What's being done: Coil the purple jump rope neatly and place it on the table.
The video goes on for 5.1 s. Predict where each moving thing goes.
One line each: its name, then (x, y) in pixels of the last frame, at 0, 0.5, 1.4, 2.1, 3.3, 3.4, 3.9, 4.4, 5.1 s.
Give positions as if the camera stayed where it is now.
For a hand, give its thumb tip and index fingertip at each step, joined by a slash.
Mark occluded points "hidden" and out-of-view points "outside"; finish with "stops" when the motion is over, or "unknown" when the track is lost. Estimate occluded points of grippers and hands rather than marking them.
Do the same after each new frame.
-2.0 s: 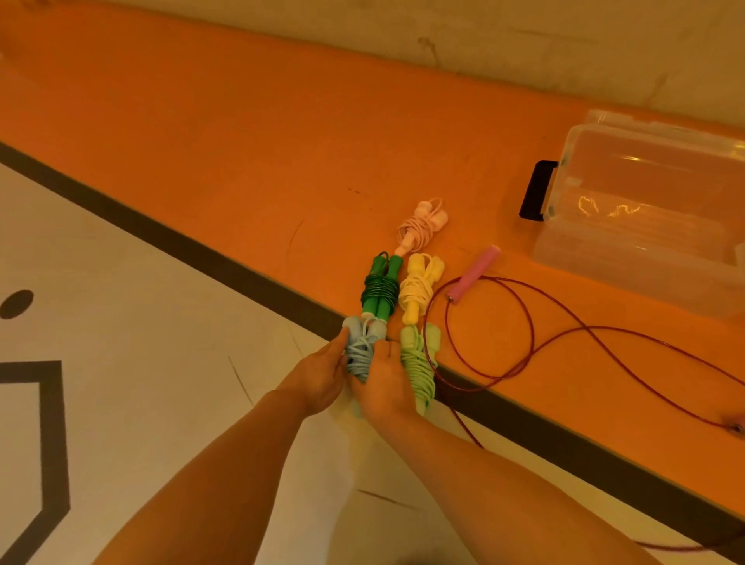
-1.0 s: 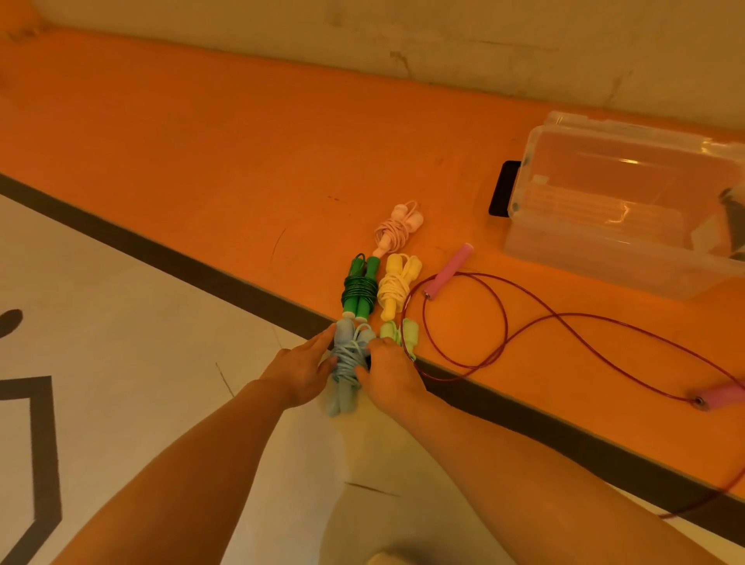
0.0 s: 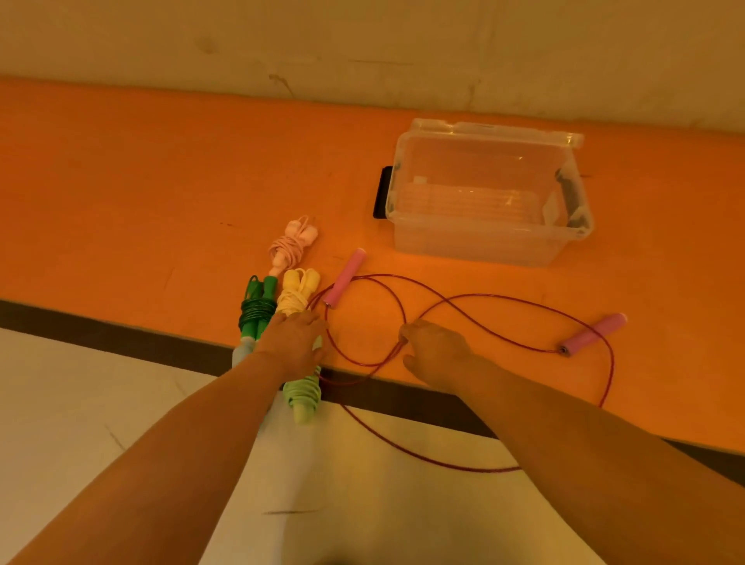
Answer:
purple jump rope with pink handles: (446, 299) (449, 300) (482, 327) (462, 335) (470, 329) (471, 330) (488, 373) (485, 374) (483, 355)
left hand: (328, 345)/(329, 320) (392, 361)/(388, 351) (459, 358)/(454, 358) (357, 343)/(372, 322) (427, 360)/(415, 352) (415, 374)/(408, 364) (464, 412)/(460, 412) (428, 403)/(440, 375) (435, 321)/(429, 341)
right hand: (406, 351)/(399, 336) (450, 376)/(440, 355) (519, 380)/(504, 357) (494, 387)/(471, 353) (496, 394)/(473, 358) (497, 399)/(472, 365) (503, 398)/(475, 371) (516, 396)/(483, 364) (546, 376)/(528, 336)

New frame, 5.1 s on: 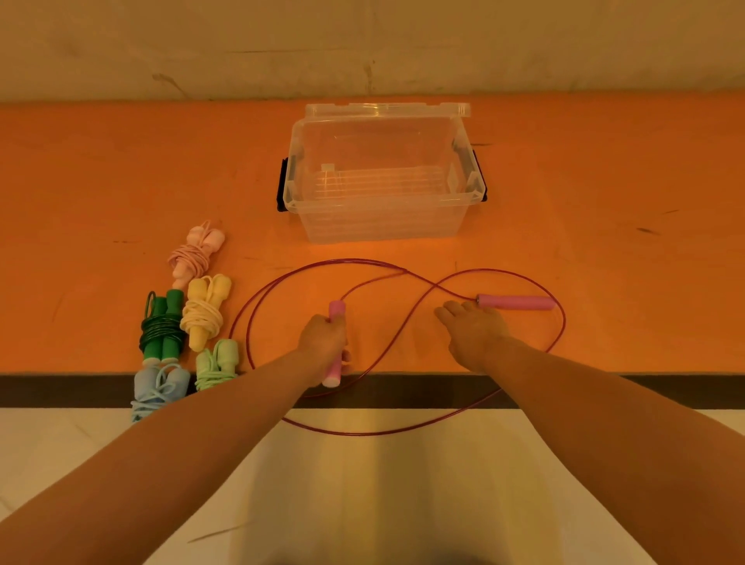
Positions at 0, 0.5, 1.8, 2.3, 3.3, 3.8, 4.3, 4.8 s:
purple jump rope with pink handles: (398, 330) (403, 330) (377, 328) (367, 346) (262, 225) (268, 103) (264, 123) (203, 143)
left hand: (341, 305)/(342, 327) (387, 355)/(374, 356) (380, 303)/(387, 319) (388, 346)/(379, 339) (284, 219)/(269, 212) (292, 62)/(286, 66) (281, 89)/(281, 83) (231, 149)/(222, 141)
right hand: (456, 338)/(437, 304) (499, 329)/(475, 286) (374, 332)/(378, 312) (403, 323)/(399, 270) (413, 208)/(413, 224) (338, 82)/(335, 93) (323, 159)/(317, 168) (379, 126)/(388, 155)

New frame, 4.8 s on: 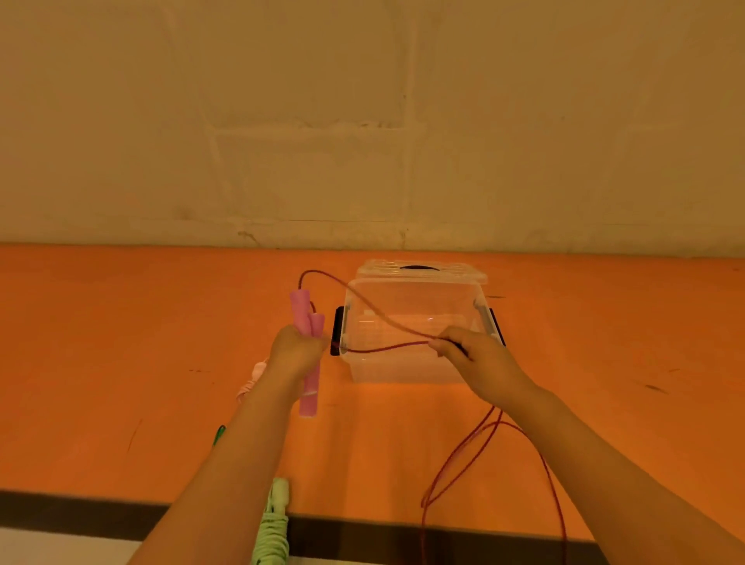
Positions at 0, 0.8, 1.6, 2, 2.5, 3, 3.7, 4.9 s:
purple jump rope with pink handles: (311, 344) (325, 318) (400, 341) (361, 323) (318, 325) (338, 365) (396, 366) (389, 378)
left hand: (323, 340)/(320, 337) (336, 293)/(334, 296) (424, 323)/(423, 312) (375, 300)/(375, 300) (316, 299)/(317, 302) (355, 345)/(351, 347) (417, 346)/(412, 340) (417, 384)/(416, 384)
right hand: (432, 342)/(437, 358) (431, 363)/(442, 383) (424, 336)/(404, 328) (426, 349)/(437, 368) (488, 373)/(493, 373) (473, 355)/(470, 362) (428, 366)/(425, 371) (433, 351)/(427, 345)

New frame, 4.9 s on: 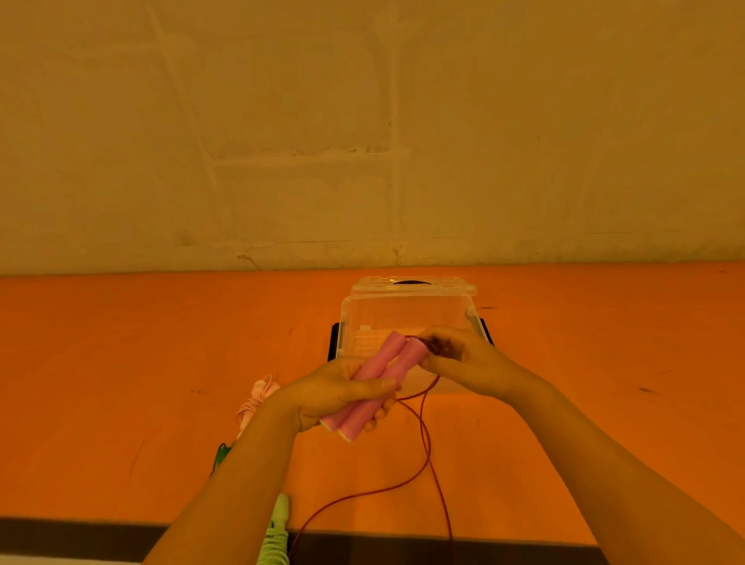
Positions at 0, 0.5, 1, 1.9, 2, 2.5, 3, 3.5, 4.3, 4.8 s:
purple jump rope with pink handles: (375, 382) (381, 355) (380, 337) (381, 336) (383, 336) (387, 352) (394, 377) (408, 386) (402, 373) (394, 377)
left hand: (399, 385)/(400, 387) (400, 348)/(403, 350) (383, 318)/(386, 308) (376, 300)/(363, 291) (368, 306)/(340, 280) (390, 380)/(362, 344) (378, 373)/(379, 356) (400, 408)/(400, 372) (399, 385)/(398, 343) (394, 400)/(395, 368)
right hand: (416, 355)/(409, 350) (434, 306)/(418, 324) (409, 320)/(391, 351) (396, 362)/(389, 346) (409, 350)/(399, 328) (432, 366)/(410, 328) (391, 390)/(393, 354) (410, 364)/(428, 384) (445, 353)/(454, 366) (459, 361)/(462, 370)

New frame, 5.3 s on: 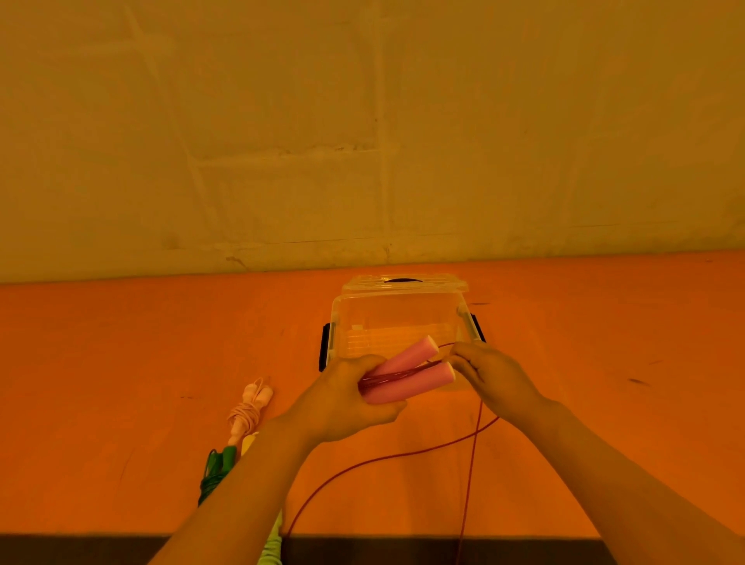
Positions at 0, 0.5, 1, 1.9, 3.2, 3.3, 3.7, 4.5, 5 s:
purple jump rope with pink handles: (393, 377) (368, 354) (369, 365) (402, 387) (402, 374) (399, 370) (390, 358) (389, 335) (400, 334)
left hand: (404, 404)/(404, 368) (378, 371)/(363, 344) (369, 376)/(361, 344) (377, 389)/(388, 359) (405, 392)/(386, 359) (402, 386)/(382, 362) (353, 393)/(359, 355) (377, 358)/(364, 306) (387, 356)/(389, 309)
right hand: (447, 354)/(442, 363) (430, 372)/(417, 351) (441, 355)/(425, 337) (420, 370)/(413, 363) (420, 365)/(421, 387) (419, 366)/(420, 390) (431, 400)/(418, 372) (420, 373)/(408, 362) (419, 407)/(406, 395)

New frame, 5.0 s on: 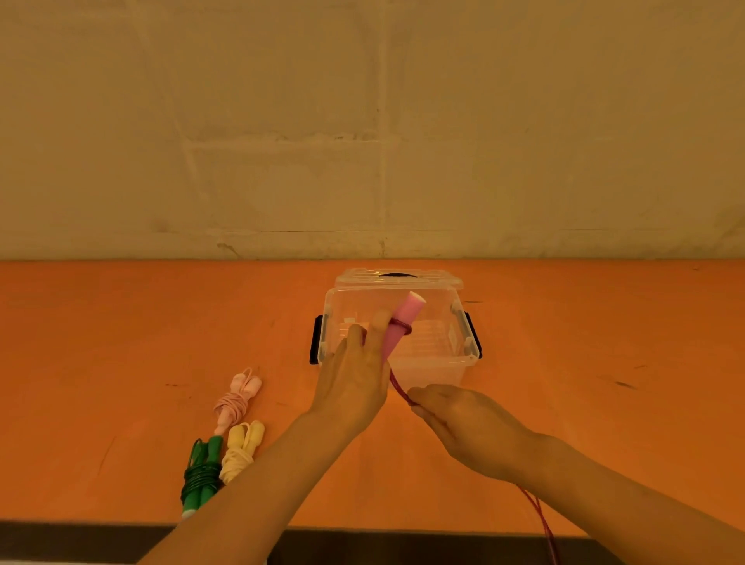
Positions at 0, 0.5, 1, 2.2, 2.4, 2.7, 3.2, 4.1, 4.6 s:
purple jump rope with pink handles: (396, 330) (412, 344) (419, 318) (429, 368) (420, 370) (413, 371) (418, 385) (420, 393) (401, 349)
left hand: (382, 351)/(386, 305) (366, 373)/(387, 316) (376, 335)/(392, 303) (396, 354)/(408, 339) (382, 355)/(390, 340) (380, 386)/(386, 352) (399, 381)/(402, 355) (378, 388)/(394, 365) (363, 377)/(368, 345)
right hand: (413, 404)/(399, 392) (444, 341)/(445, 345) (460, 300)/(428, 319) (420, 406)/(398, 346) (425, 385)/(413, 355) (418, 370)/(409, 348) (421, 426)/(407, 369) (405, 334)/(436, 358) (430, 354)/(425, 390)

